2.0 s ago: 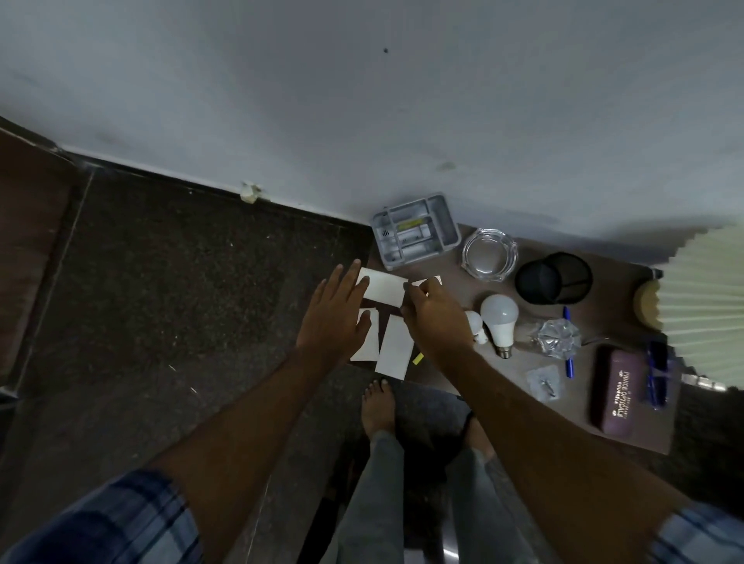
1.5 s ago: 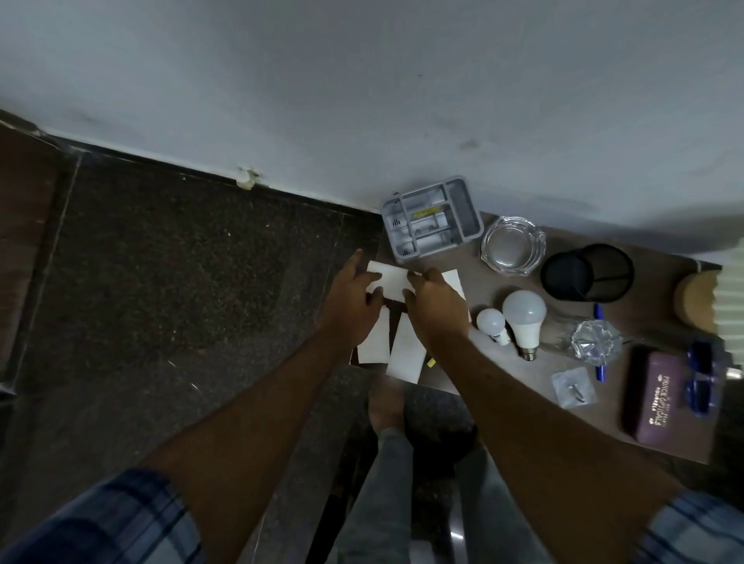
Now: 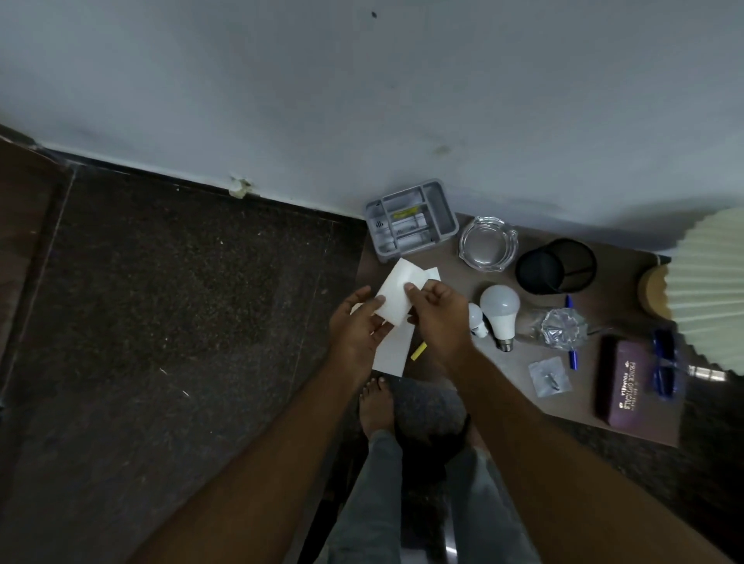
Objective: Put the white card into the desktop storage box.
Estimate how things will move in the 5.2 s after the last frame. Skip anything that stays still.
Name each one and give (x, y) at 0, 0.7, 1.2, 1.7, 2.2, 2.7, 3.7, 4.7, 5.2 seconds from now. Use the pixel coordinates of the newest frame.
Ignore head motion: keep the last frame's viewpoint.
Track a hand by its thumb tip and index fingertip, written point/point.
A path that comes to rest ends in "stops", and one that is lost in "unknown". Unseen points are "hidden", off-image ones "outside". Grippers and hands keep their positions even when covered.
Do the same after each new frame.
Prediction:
white card: (399, 291) (413, 239) (407, 181) (404, 197) stops
white card: (356, 309) (356, 309) (356, 309) (356, 309) (356, 309) (357, 329) (358, 307) (417, 205) (413, 204)
left hand: (383, 300)/(376, 293) (397, 239)/(397, 234) (390, 186)/(388, 178) (383, 193)/(377, 176) (345, 281)/(344, 269) (349, 322)/(342, 316) (352, 307)/(353, 305) (401, 203)/(396, 198) (395, 209)/(391, 199)
right hand: (407, 287)/(410, 300) (421, 228)/(428, 233) (421, 175)/(418, 167) (421, 190)/(422, 168) (409, 249)/(415, 247) (368, 323)/(375, 307) (364, 312)/(373, 289) (426, 195)/(440, 200) (422, 196)/(427, 189)

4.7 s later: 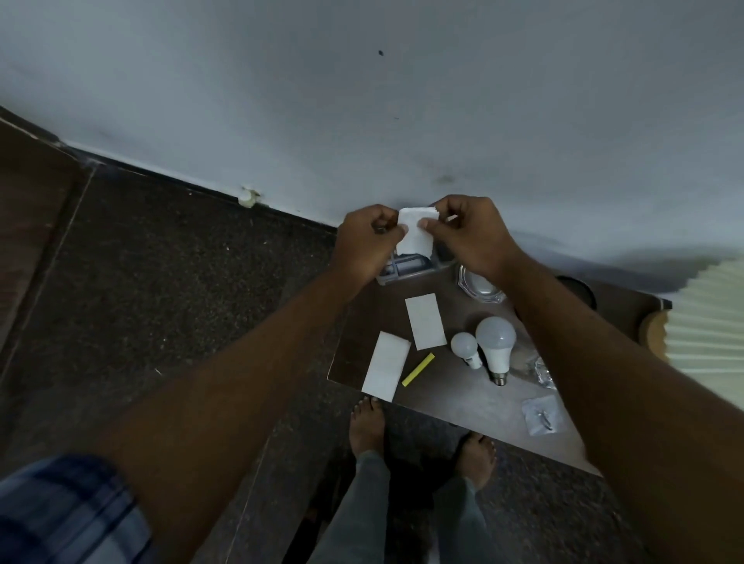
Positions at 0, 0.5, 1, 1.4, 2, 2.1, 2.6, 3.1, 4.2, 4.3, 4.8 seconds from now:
white card: (386, 366) (386, 366) (386, 366) (386, 366) (386, 366) (384, 365) (363, 346) (348, 335) (442, 215) (455, 205) (456, 203)
left hand: (400, 228)/(396, 223) (394, 234)/(391, 223) (389, 240)/(388, 228) (387, 244)/(387, 229) (372, 340)/(368, 327) (366, 349)/(362, 336) (349, 334)/(340, 322) (336, 328)/(336, 329) (410, 233)/(412, 218) (421, 218)/(422, 202) (439, 226)/(447, 207)
right hand: (426, 223)/(440, 229) (421, 224)/(428, 217) (415, 239)/(416, 224) (423, 238)/(426, 224) (401, 333)/(404, 325) (394, 349)/(401, 336) (363, 343)/(368, 316) (349, 332)/(359, 307) (458, 216)/(461, 221) (469, 209)/(471, 212) (460, 216)/(463, 214)

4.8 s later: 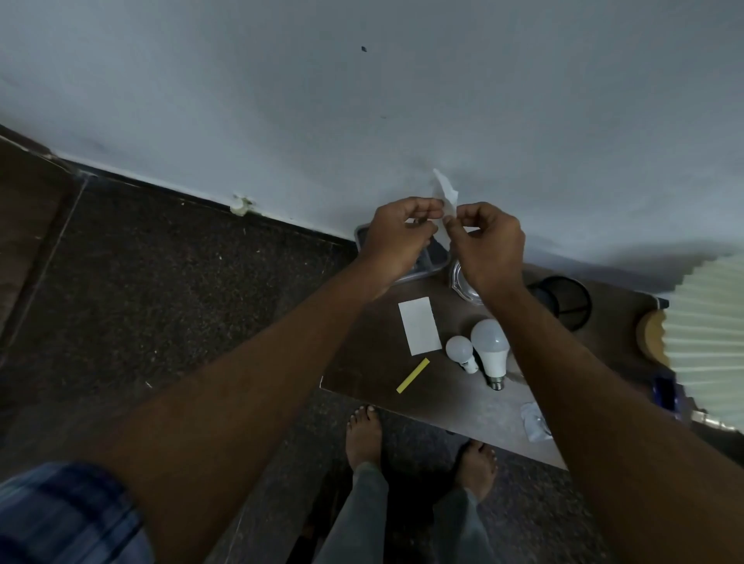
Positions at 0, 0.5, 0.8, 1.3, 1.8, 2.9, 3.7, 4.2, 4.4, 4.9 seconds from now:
white card: (446, 203) (444, 233) (443, 238) stops
white card: (420, 326) (420, 326) (420, 326) (420, 326) (401, 323) (341, 292) (368, 237) (360, 257) (367, 254) (367, 254)
left hand: (429, 226)/(436, 207) (423, 237)/(433, 217) (419, 244)/(429, 223) (404, 318)/(406, 307) (378, 326)/(377, 313) (338, 316)/(340, 304) (356, 264)/(352, 244) (350, 282)/(348, 262) (356, 287)/(351, 265) (378, 299)/(355, 268)
right hand: (450, 216)/(453, 214) (438, 237)/(445, 229) (446, 244)/(454, 231) (427, 304)/(433, 299) (404, 329)/(407, 310) (354, 312)/(342, 304) (385, 260)/(372, 233) (381, 265)/(376, 247) (411, 257)/(413, 238) (434, 278)/(452, 239)

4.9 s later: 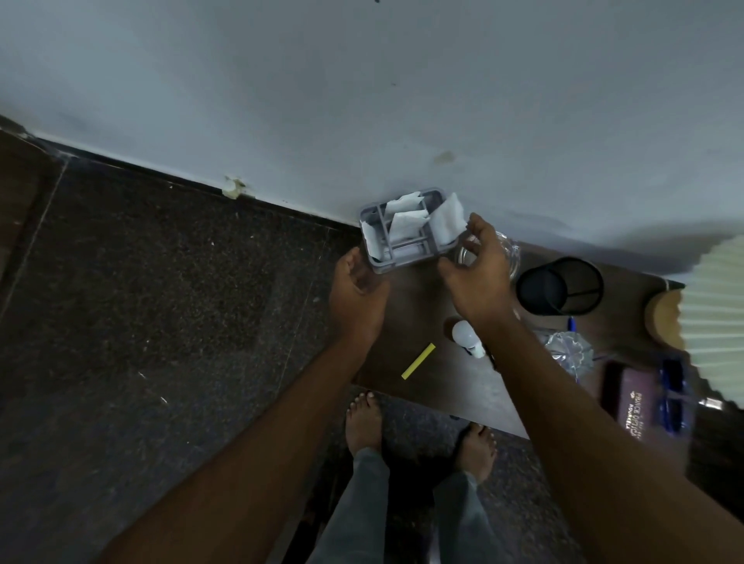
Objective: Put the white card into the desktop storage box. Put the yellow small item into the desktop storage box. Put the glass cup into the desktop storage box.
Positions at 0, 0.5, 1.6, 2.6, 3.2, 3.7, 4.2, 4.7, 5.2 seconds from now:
small yellow strip: (418, 361) (418, 361) (418, 361) (411, 350) (409, 315) (418, 244) (408, 255) stops
left hand: (385, 283)/(359, 251) (394, 279)/(376, 243) (401, 356)/(399, 334) (398, 347)/(408, 339) (392, 312)/(409, 303) (392, 285)/(397, 279) (393, 292)/(402, 285) (406, 323)/(412, 315) (486, 339)/(496, 335)
right hand: (443, 261)/(462, 220) (423, 276)/(448, 242) (425, 357)/(429, 353) (414, 341)/(420, 344) (412, 305)/(419, 296) (426, 241)/(425, 230) (416, 251)/(415, 251) (437, 294)/(439, 286) (508, 329)/(510, 323)

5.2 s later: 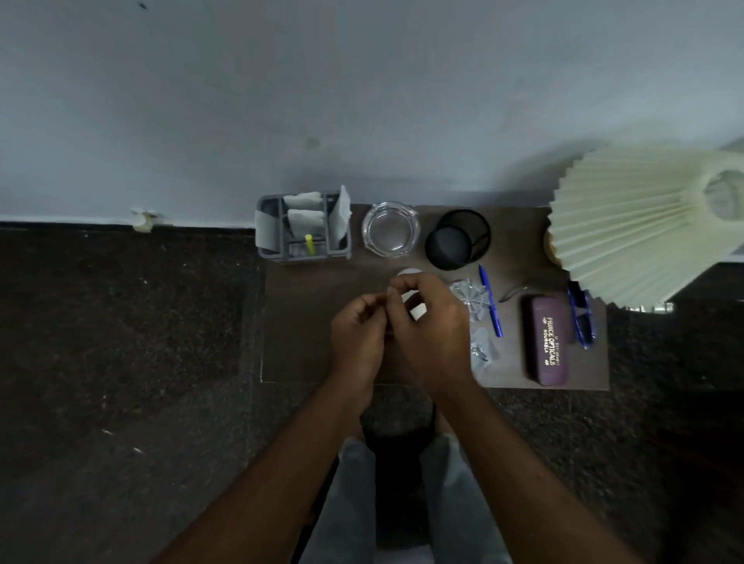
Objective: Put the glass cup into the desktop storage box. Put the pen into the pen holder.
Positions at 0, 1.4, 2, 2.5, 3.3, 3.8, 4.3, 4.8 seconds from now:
clear glass cup: (467, 300) (480, 322) (425, 261) (405, 223) (394, 216) stops
blue and clear pen cap: (496, 324) hidden hidden hidden hidden hidden (485, 300) (488, 301)
left hand: (387, 306)/(397, 300) (469, 305)/(465, 300) (422, 275)/(414, 244) (405, 250)/(386, 209) (390, 232)/(380, 206) (463, 320)/(467, 307) (479, 305)/(474, 304) (482, 302)/(473, 302)
right hand: (394, 291)/(396, 285) (502, 309)/(500, 305) (414, 285)/(433, 237) (393, 249)/(421, 209) (391, 233)/(419, 191) (481, 298)/(484, 288) (500, 314)/(500, 316) (506, 311)/(501, 311)

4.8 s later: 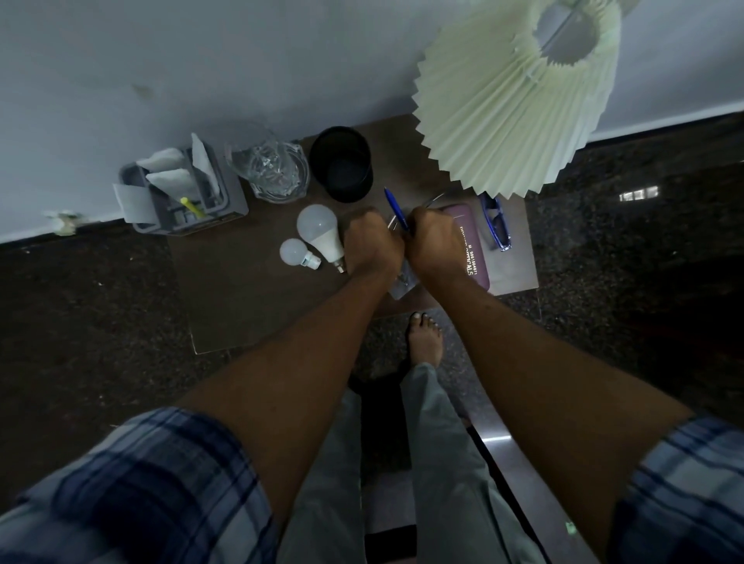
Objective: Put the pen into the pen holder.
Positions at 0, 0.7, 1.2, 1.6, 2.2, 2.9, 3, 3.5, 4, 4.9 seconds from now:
blue pen: (398, 210) (405, 230) (385, 234) (367, 253) (359, 266) (334, 132) (337, 125) (336, 147) stops
blue and clear pen cap: (392, 223) (342, 226) (339, 232) (339, 229) (339, 233) (329, 93) (335, 94) (333, 132) (336, 119) (336, 119)
left hand: (389, 226)/(382, 229) (341, 228)/(347, 219) (337, 236)/(345, 226) (337, 237)/(333, 217) (343, 246)/(340, 234) (316, 114)/(314, 92) (317, 106)/(321, 86) (327, 162)/(327, 137) (339, 213)/(346, 199) (342, 370)/(345, 362)
right hand: (412, 230)/(410, 231) (419, 237)/(412, 234) (405, 242)/(396, 234) (365, 246)/(347, 254) (325, 215)/(326, 277) (332, 123)/(327, 110) (333, 117)/(332, 101) (343, 151)/(343, 141) (354, 201)/(351, 197) (391, 356)/(389, 367)

